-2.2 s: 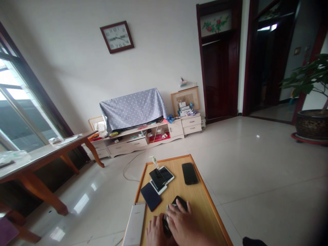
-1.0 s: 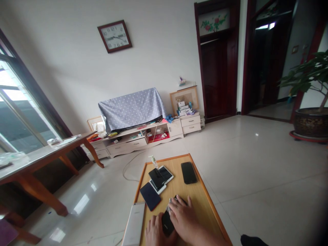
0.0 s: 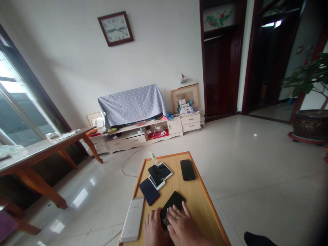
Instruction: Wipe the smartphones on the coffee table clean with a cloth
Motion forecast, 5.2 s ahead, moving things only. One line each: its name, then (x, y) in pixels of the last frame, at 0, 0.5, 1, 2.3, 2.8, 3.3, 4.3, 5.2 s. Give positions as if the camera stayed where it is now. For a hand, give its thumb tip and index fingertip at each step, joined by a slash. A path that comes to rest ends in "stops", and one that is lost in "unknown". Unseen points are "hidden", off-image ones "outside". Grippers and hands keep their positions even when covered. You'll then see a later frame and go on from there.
black smartphone with logo: (172, 209) (171, 209) (169, 210) (185, 177) (187, 174) (186, 171) stops
small grey cloth: (169, 212) (184, 205) (181, 210) (181, 210) (181, 210) (181, 210) (179, 210) (179, 225)
left hand: (165, 226)/(161, 209) (171, 221)/(161, 210) (167, 224)/(157, 213) (160, 230)/(156, 216) (160, 226)/(158, 217) (161, 225)/(158, 216) (160, 227)/(158, 218) (163, 205)/(158, 193)
right hand: (170, 227)/(164, 214) (187, 213)/(183, 202) (184, 207)/(179, 200) (186, 180)/(185, 181) (187, 179)/(187, 181) (185, 177)/(186, 179) (180, 197)/(183, 201) (183, 218)/(183, 220)

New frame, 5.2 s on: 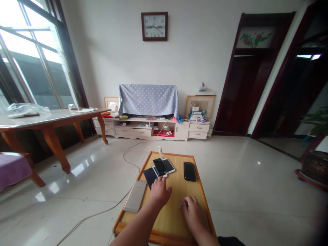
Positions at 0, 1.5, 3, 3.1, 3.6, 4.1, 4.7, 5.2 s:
plain black smartphone: (160, 166) (169, 187) (174, 216) (174, 217) (174, 220) (174, 223) (174, 232) (173, 233)
small grey cloth: (181, 206) (189, 199) (187, 208) (187, 210) (189, 218) (190, 223) (192, 232) (189, 229)
left hand: (170, 188)/(166, 178) (183, 199)/(179, 189) (170, 238)/(166, 213) (170, 239)/(165, 214) (166, 244)/(160, 221) outside/(157, 218) outside/(158, 227) outside/(163, 232)
right hand: (186, 203)/(184, 205) (191, 199)/(189, 202) (190, 210)/(186, 209) (190, 210)/(186, 209) (191, 216)/(188, 219) (193, 221)/(189, 223) (195, 229)/(191, 231) (193, 228)/(186, 226)

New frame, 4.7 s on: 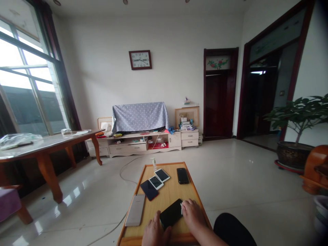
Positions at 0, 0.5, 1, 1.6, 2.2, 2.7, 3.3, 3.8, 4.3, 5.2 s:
small grey cloth: (182, 207) (181, 206) (169, 211) (167, 212) (164, 215) (163, 217) (164, 214) (163, 215) (166, 210) (171, 201)
right hand: (185, 206)/(183, 209) (184, 205)/(179, 206) (171, 222)/(166, 215) (165, 222)/(163, 215) (164, 221)/(160, 217) (163, 224)/(158, 220) (165, 222)/(161, 217) (163, 223)/(158, 218) (165, 216)/(161, 212) (169, 208)/(165, 206)

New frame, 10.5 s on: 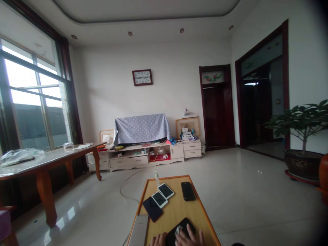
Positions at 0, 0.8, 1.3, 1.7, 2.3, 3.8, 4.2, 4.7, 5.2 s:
plain black smartphone: hidden hidden (178, 237) (178, 235) (175, 238) (175, 239) (172, 243) (173, 242) (174, 241)
small grey cloth: hidden (185, 224) (182, 221) (172, 230) (167, 232) (167, 234) (181, 220) (177, 225) hidden

